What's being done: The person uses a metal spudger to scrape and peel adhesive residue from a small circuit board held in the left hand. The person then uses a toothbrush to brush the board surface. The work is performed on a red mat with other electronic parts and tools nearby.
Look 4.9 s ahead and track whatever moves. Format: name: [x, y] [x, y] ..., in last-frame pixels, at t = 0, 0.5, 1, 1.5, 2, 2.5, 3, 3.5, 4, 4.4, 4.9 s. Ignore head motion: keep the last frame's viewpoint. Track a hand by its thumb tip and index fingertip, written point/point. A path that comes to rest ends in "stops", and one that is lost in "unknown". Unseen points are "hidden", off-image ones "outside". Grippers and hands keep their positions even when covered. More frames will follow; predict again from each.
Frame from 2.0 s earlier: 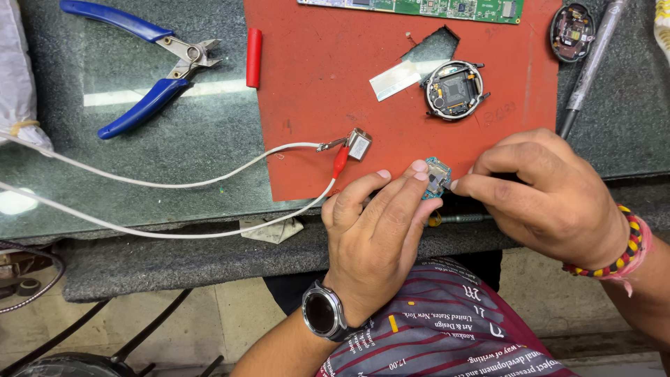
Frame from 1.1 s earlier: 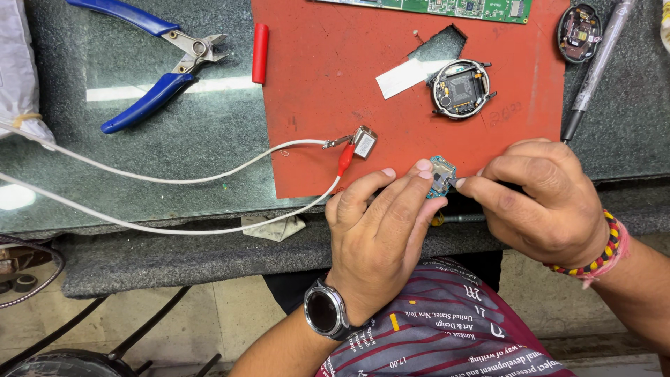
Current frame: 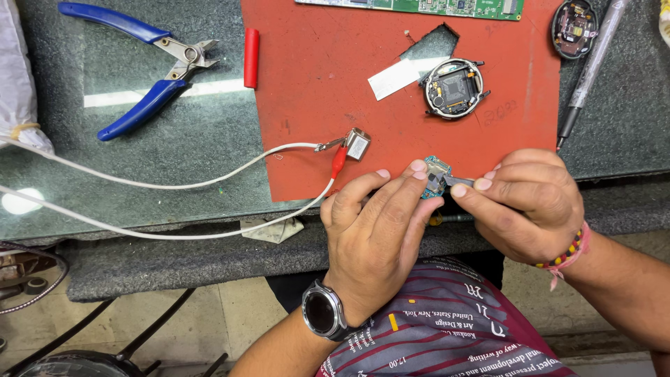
flat metal spudger blade: [464, 182] [463, 187] [465, 186] [463, 184] [465, 182] [459, 187] [460, 183] [455, 184] stops
right hand: [467, 187]/[458, 193] [474, 190]/[458, 193] [478, 189]/[464, 190] [471, 192]/[458, 192] [476, 185]/[463, 187] [456, 198]/[451, 197] [473, 198]/[458, 193] [471, 201]/[457, 194] [474, 197]/[453, 187] [481, 203]/[457, 189] [468, 195]/[461, 189]

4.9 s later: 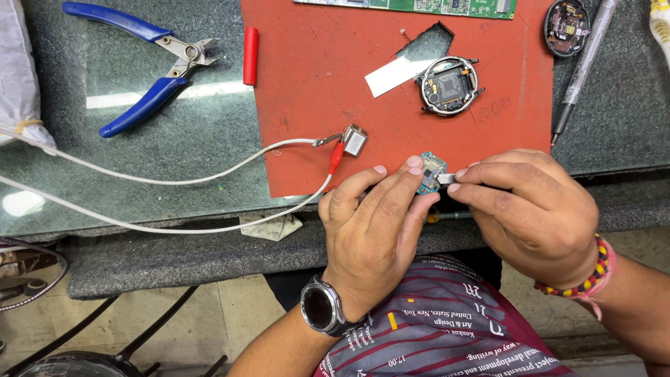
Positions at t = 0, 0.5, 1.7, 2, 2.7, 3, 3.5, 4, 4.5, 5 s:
flat metal spudger blade: [449, 178] [457, 180] hidden hidden [452, 147] [475, 133] [487, 134] [500, 140] stops
right hand: [466, 192]/[459, 186] [474, 184]/[467, 183] [440, 180]/[438, 164] [436, 173]/[445, 158] [462, 147]/[477, 141] [490, 144]/[484, 139] [478, 164]/[485, 143] [547, 145]/[552, 130] [441, 186]/[450, 161] [436, 184]/[448, 170]

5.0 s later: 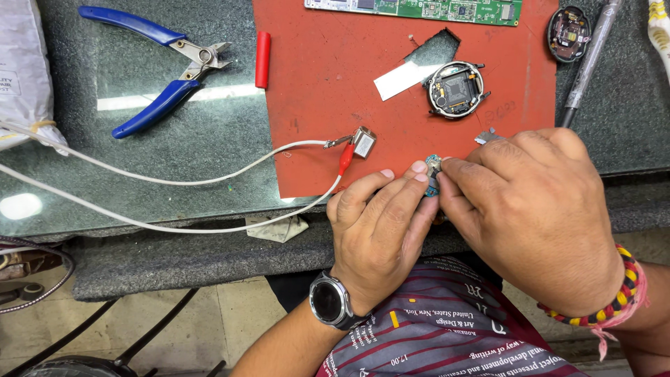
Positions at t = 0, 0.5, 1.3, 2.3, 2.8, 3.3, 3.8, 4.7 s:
flat metal spudger blade: [492, 136] [492, 136] [502, 153] [461, 181] [461, 180] [462, 180] [460, 181] [507, 114]
left hand: [432, 200]/[425, 176] [433, 201]/[425, 176] [451, 198]/[415, 165] [448, 199]/[434, 177] stops
right hand: [440, 185]/[453, 171] [443, 182]/[455, 168] [499, 161]/[510, 146] [463, 197]/[479, 188] [463, 196]/[477, 189] [462, 192]/[480, 189] [454, 191]/[477, 193] [458, 184]/[457, 165]

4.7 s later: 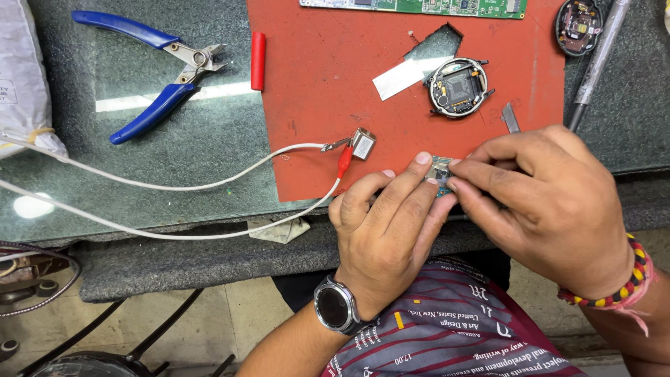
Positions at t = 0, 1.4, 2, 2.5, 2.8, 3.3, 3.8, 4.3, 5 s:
flat metal spudger blade: [511, 121] [511, 121] [511, 121] [511, 121] [511, 121] [511, 121] [539, 156] [509, 207] [500, 193]
left hand: [447, 203]/[435, 182] [441, 208]/[433, 186] [442, 207]/[434, 184] [444, 206]/[433, 187] [443, 207]/[433, 185] [459, 201]/[437, 165] [446, 204]/[439, 164] [450, 205]/[436, 173] [452, 204]/[443, 183]
right hand: [459, 187]/[459, 167] [451, 179]/[475, 170] [448, 184]/[456, 163] [457, 150]/[475, 143] [523, 139]/[512, 141] [514, 138]/[543, 99] [522, 189]/[529, 138] [522, 221]/[517, 197] [506, 205]/[501, 184]

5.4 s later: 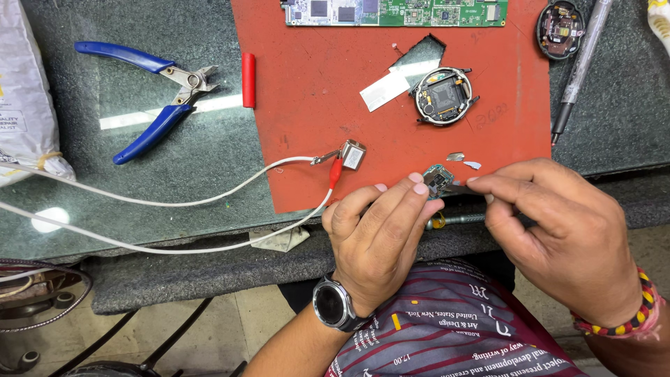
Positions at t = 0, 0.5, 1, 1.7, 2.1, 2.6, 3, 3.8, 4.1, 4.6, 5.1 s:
small teal circuit board: [438, 181] [437, 182] [436, 186] [437, 189] [437, 192] [427, 186] [427, 186] [422, 189] [419, 188] [422, 185] [409, 189]
flat metal spudger blade: [467, 190] [463, 189] [462, 192] [463, 194] [463, 196] [496, 165] [489, 145] [479, 146] [479, 146] [479, 146] hidden
left hand: [436, 205]/[424, 188] [436, 205]/[424, 187] [435, 207]/[421, 190] [438, 211]/[418, 195] [437, 213]/[412, 200] [437, 207]/[401, 195] [437, 204]/[401, 196] [423, 208]/[408, 200] [421, 210]/[407, 201] [426, 211]/[396, 183] [409, 215]/[386, 165]
right hand: [494, 197]/[482, 179] [488, 197]/[475, 179] [492, 198]/[475, 182] [493, 200]/[475, 185] [497, 199]/[475, 187] [516, 168]/[507, 150] [458, 197]/[462, 175] [434, 201]/[449, 196] [434, 198]/[450, 194] [461, 193]/[453, 176] [462, 206]/[421, 187]

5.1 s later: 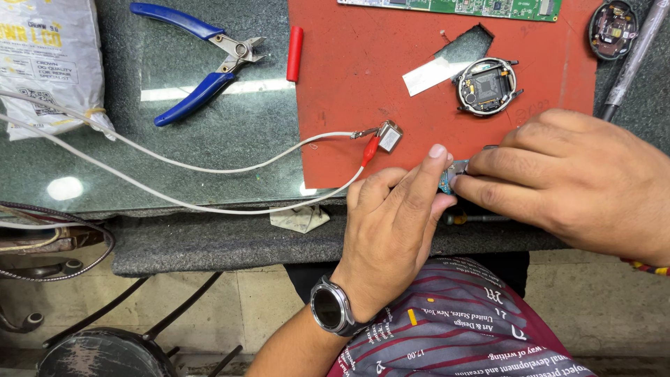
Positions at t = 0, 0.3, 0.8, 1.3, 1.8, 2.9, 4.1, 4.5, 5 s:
small teal circuit board: [452, 177] [447, 179] [443, 183] [446, 184] [444, 183] [447, 183] [460, 172] [465, 166] [464, 168]
left hand: [448, 203]/[439, 147] [446, 201]/[429, 150] [445, 203]/[426, 152] [449, 205]/[420, 149] [448, 205]/[417, 148] [448, 203]/[416, 141] [465, 195]/[419, 136] [464, 192]/[427, 140] [465, 189]/[432, 140]
right hand: [503, 201]/[463, 176] [503, 198]/[457, 177] [492, 199]/[457, 177] [495, 204]/[458, 177] [487, 208]/[456, 181] [483, 210]/[462, 184] [463, 165]/[478, 142] [478, 154]/[495, 140] [472, 166]/[475, 149]

